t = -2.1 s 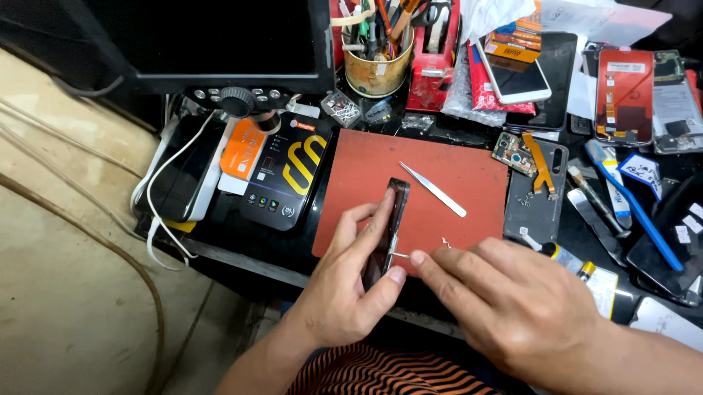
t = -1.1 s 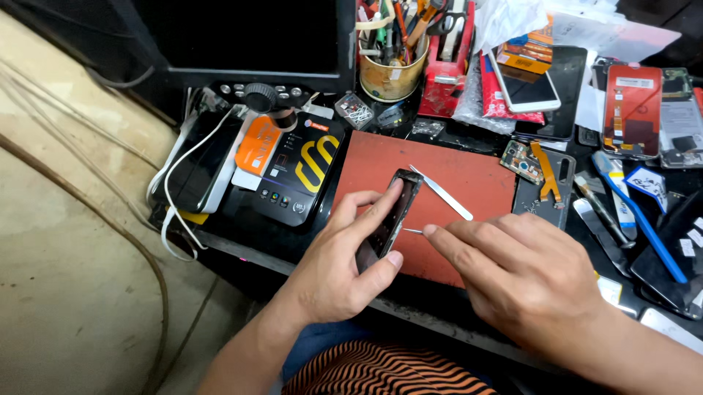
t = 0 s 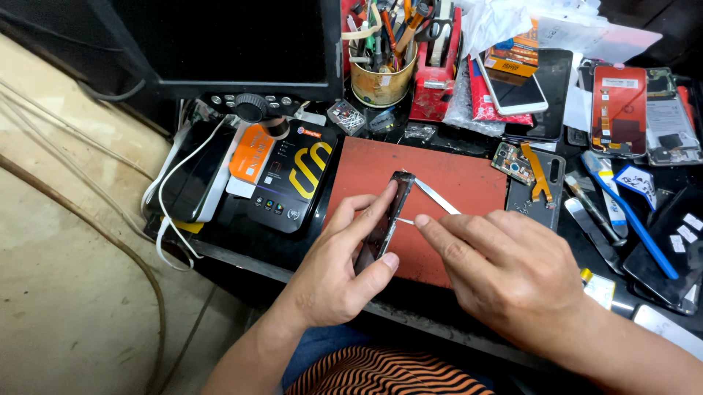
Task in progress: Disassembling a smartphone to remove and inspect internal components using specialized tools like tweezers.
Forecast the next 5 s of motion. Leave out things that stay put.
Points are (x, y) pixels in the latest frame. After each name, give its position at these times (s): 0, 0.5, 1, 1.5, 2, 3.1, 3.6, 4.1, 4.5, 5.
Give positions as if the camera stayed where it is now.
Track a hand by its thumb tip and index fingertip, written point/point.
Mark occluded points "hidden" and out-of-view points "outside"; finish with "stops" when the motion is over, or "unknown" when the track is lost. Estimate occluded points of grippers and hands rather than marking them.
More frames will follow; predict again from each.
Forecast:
thin pointed steel tweezers: (411, 223) (413, 226) (413, 224) (415, 232) (408, 238) (412, 231) (407, 242) (415, 234) stops
right hand: (444, 239)/(418, 223) (449, 246)/(420, 224) (452, 247)/(419, 221) (449, 249)/(424, 229) (446, 263)/(418, 237) (449, 248)/(420, 227) (444, 265)/(416, 241) (453, 254)/(424, 233) stops

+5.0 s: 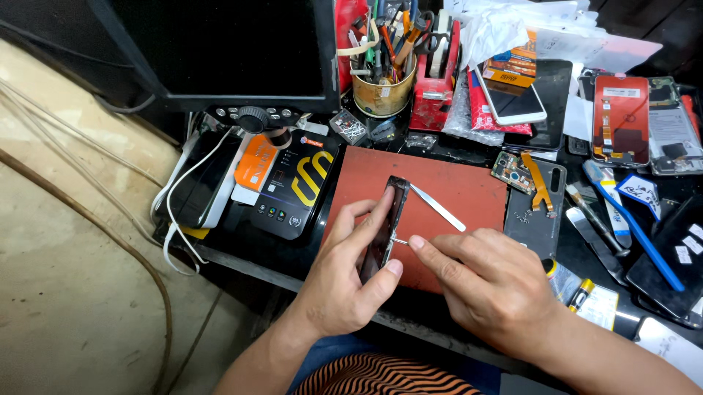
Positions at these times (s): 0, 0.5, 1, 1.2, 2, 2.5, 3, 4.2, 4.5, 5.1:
disassembled smartphone frame: (386, 227) (385, 227) (382, 225) (378, 222) (370, 189) (409, 207) (429, 222) (374, 205) (365, 212) (365, 212)
thin pointed steel tweezers: (405, 242) (407, 241) (403, 243) (400, 242) (451, 231) stops
blue toothbrush: (635, 227) (635, 227) (635, 227) (635, 227) (635, 227) (632, 178) (485, 224) (489, 239) (475, 217) (475, 217)
tiny button flex cable: hidden hidden hidden hidden (448, 260) (448, 260) (448, 260) (448, 260) (444, 257) (450, 241)
left hand: (396, 266)/(389, 190) (395, 267)/(388, 191) (392, 262)/(381, 188) (390, 257)/(377, 185) (389, 198)/(380, 155) (425, 219)/(418, 159) (443, 245)/(445, 174) (398, 234)/(378, 187) (410, 237)/(406, 214) (442, 240)/(450, 231)
right hand: (442, 259)/(414, 241) (444, 257)/(415, 237) (439, 275)/(413, 242) (435, 271)/(409, 239) (521, 214)/(510, 204) (648, 202)/(645, 187) (504, 246)/(486, 215) (489, 264)/(498, 237) (450, 263)/(460, 268) (457, 241)/(458, 241)

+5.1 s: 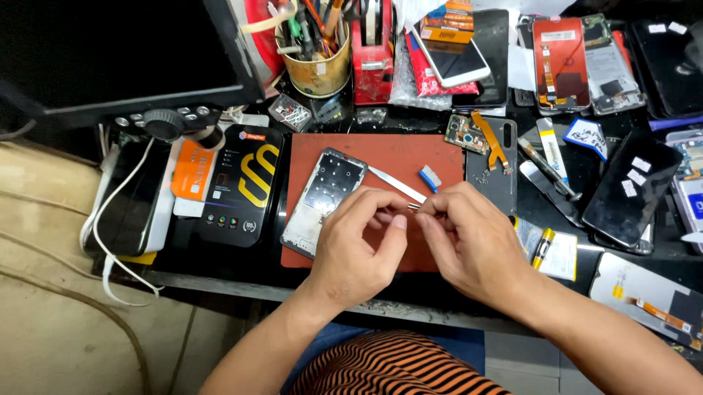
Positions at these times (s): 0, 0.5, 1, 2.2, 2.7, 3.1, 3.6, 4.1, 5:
tiny button flex cable: (412, 216) (417, 211) (425, 213) (409, 218) (401, 220) (392, 220) (406, 231) (374, 245) (355, 250)
left hand: (402, 219)/(409, 208) (408, 205)/(417, 206) (416, 211)/(425, 211) (397, 218)/(405, 218) (390, 221)/(398, 219) (382, 219)/(390, 219) (177, 186)/(125, 168) (159, 181)/(78, 164) (168, 185)/(86, 168)
right hand: (419, 216)/(420, 215) (420, 214)/(423, 207) (431, 215)/(433, 213) (414, 221)/(418, 221) (406, 225)/(411, 223) (397, 226)/(401, 221) (408, 234)/(411, 234) (371, 243)/(368, 245) (352, 247)/(349, 250)

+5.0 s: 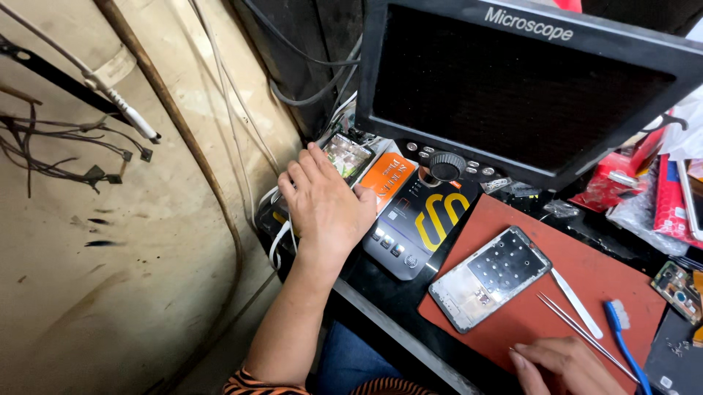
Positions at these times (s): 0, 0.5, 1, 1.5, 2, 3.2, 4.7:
tiny button flex cable: (512, 349) (534, 350) (646, 353) outside outside outside outside
left hand: (358, 187)/(309, 144) (358, 186)/(309, 141) (388, 210)/(357, 162) outside outside/(669, 393) (670, 394)/(668, 390) outside
right hand: (515, 346)/(510, 347) (535, 347)/(540, 350) (655, 362)/(646, 364) outside outside outside outside

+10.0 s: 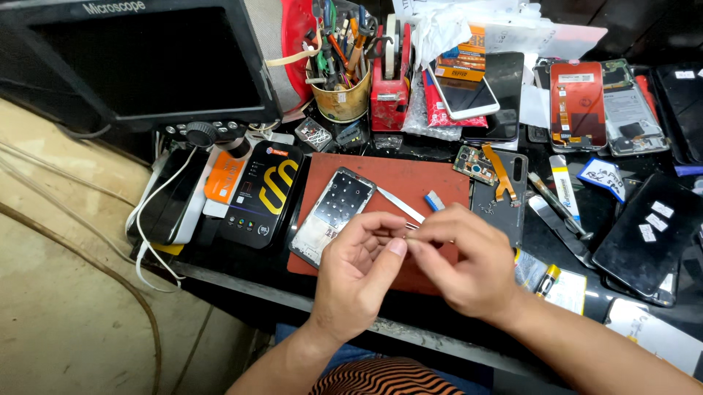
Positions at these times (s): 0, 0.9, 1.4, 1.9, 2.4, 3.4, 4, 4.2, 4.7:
thin pointed steel tweezers: (412, 226) (412, 226) (388, 220) (367, 231) (367, 231) (371, 230) (372, 229) (372, 229) (375, 234)
tiny button flex cable: (406, 238) (354, 253) (349, 244) (369, 239) (368, 238) (372, 233) stops
left hand: (401, 243)/(403, 225) (343, 252)/(351, 249) (342, 242)/(350, 240) (355, 237)/(363, 237) (355, 235)/(363, 236) (358, 234)/(364, 232) stops
right hand: (410, 243)/(413, 239) (394, 241)/(389, 228) (402, 221)/(416, 229) (402, 239)/(389, 224) (401, 238)/(389, 225) (404, 235)/(394, 224) (406, 237)/(394, 226) (405, 236)/(395, 225) (409, 241)/(397, 230)

